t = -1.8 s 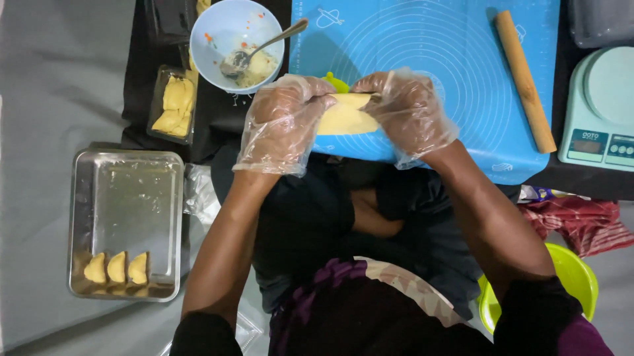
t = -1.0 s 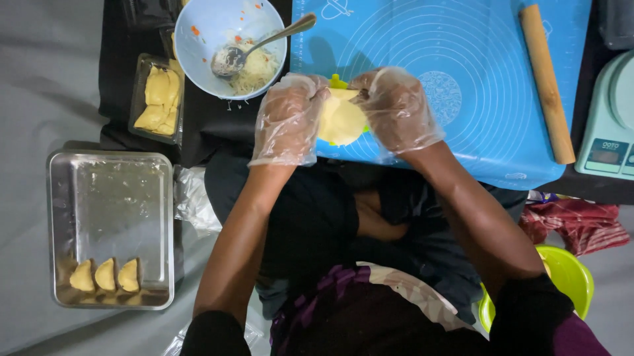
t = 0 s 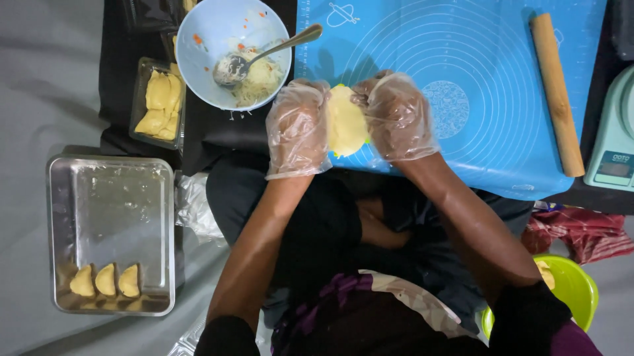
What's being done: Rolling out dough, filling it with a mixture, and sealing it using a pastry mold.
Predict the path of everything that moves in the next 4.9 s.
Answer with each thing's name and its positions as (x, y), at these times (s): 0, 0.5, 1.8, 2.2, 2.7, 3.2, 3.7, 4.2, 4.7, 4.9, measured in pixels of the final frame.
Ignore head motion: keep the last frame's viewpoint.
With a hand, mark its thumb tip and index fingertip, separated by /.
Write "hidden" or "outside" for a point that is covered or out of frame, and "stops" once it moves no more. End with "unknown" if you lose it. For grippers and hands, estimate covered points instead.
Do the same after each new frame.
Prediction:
flat round dough sheet: (345, 121) (345, 116) (338, 115) (349, 119) (354, 131) stops
left hand: (331, 96)/(325, 93) (322, 103)/(327, 91) (330, 135)/(322, 104) (331, 144)/(312, 97) (339, 150)/(309, 96) (335, 150)/(340, 124) (330, 146)/(342, 123) (327, 153)/(341, 130) (305, 163)/(297, 133) (316, 173)/(317, 155)
right hand: (360, 99)/(356, 87) (358, 85)/(364, 96) (351, 123)/(349, 89) (347, 132)/(370, 76) (345, 149)/(368, 84) (346, 157)/(358, 122) (352, 144)/(349, 139) (355, 130)/(360, 130) (341, 138)/(393, 67) (315, 137)/(370, 66)

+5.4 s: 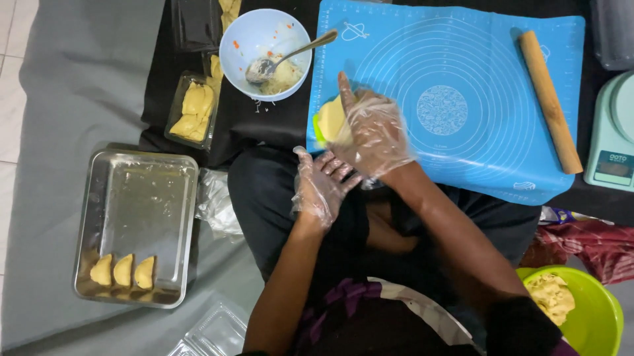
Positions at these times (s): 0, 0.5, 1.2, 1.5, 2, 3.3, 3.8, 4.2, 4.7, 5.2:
flat round dough sheet: (333, 119) (333, 167) (347, 159) (342, 161) (338, 163) (297, 168) (276, 153) (251, 138) (258, 135) (286, 151)
lime green pastry mold: (329, 125) (332, 173) (345, 162) (341, 163) (339, 167) (302, 172) (285, 162) (266, 153) (270, 149) (293, 159)
metal spoon: (289, 55) (289, 55) (289, 55) (289, 55) (289, 55) (289, 55) (284, 76) (304, 76) (303, 83) (339, 113)
light blue bowl of filling: (266, 54) (266, 54) (266, 54) (266, 54) (266, 54) (266, 54) (266, 54) (260, 69) (268, 70) (310, 91)
left hand: (295, 152)/(331, 151) (309, 154)/(336, 153) (302, 157)/(340, 149) (311, 153)/(342, 149) (294, 165)/(337, 149) (240, 165)/(291, 142) (295, 177)/(269, 156) (222, 144)/(270, 117) (238, 164)/(273, 139) (280, 224)/(307, 184)
right hand: (331, 143)/(343, 71) (346, 200)/(319, 127) (330, 212)/(357, 111) (325, 195)/(354, 125) (345, 228)/(360, 157) (326, 121)/(333, 72) (305, 71)/(313, 71) (364, 19)/(322, 43) (338, 81)/(332, 79) (395, 120)/(368, 104)

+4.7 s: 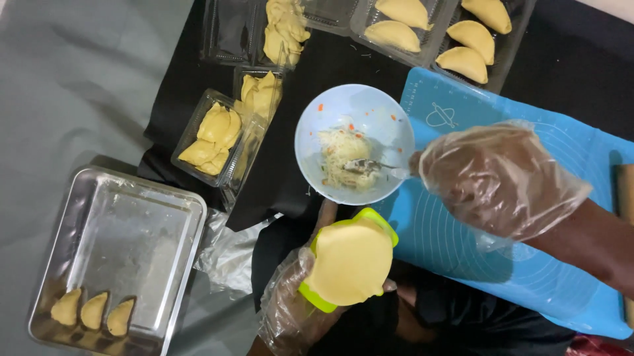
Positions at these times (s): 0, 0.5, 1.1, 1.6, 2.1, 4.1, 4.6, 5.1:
flat round dough sheet: (351, 261) (360, 254) (373, 263) (364, 276) (354, 267) (364, 277) (381, 279) (411, 276)
lime green pastry mold: (349, 261) (358, 254) (372, 263) (362, 276) (355, 267) (364, 280) (372, 269) (409, 278)
metal spoon: (392, 167) (400, 181) (398, 164) (393, 193) (417, 163) (393, 151) (371, 109) (371, 109)
light blue bowl of filling: (355, 144) (375, 150) (380, 151) (371, 154) (364, 170) (358, 121) stops
left hand: (323, 305)/(341, 229) outside/(369, 286) (412, 231)/(415, 158) (339, 240)/(365, 167) (309, 258)/(339, 227) (299, 269)/(349, 231) (307, 253)/(364, 229) (349, 248)/(403, 233)
right hand: (443, 185)/(432, 175) (468, 212)/(439, 183) (423, 178)/(420, 172) (424, 204)/(420, 196) (450, 166)/(453, 188) (416, 155)/(430, 161) (462, 240)/(468, 225) (454, 271)/(474, 237)

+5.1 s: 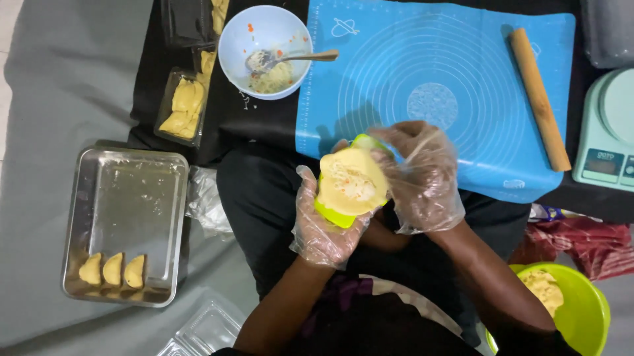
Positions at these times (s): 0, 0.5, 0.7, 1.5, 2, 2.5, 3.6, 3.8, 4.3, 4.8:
lime green pastry mold: (352, 183) (359, 184) (357, 190) (383, 194) (405, 162) (429, 123) (419, 89) (425, 100) (462, 88) (449, 85)
left hand: (294, 161)/(343, 150) (306, 168)/(348, 157) (305, 172)/(349, 156) (364, 171)/(381, 168) (390, 148)/(399, 134) (448, 113)/(420, 111) (443, 88)/(424, 77) (458, 82)/(435, 83) (476, 104)/(451, 89) (466, 98)/(437, 81)
right hand: (376, 160)/(383, 128) (388, 154)/(387, 149) (380, 177)/(378, 168) (379, 237)/(381, 207) (461, 196)/(479, 164) (442, 127)/(449, 126) (428, 94)/(449, 72) (430, 87)/(451, 68) (492, 72)/(485, 84) (463, 76)/(470, 76)

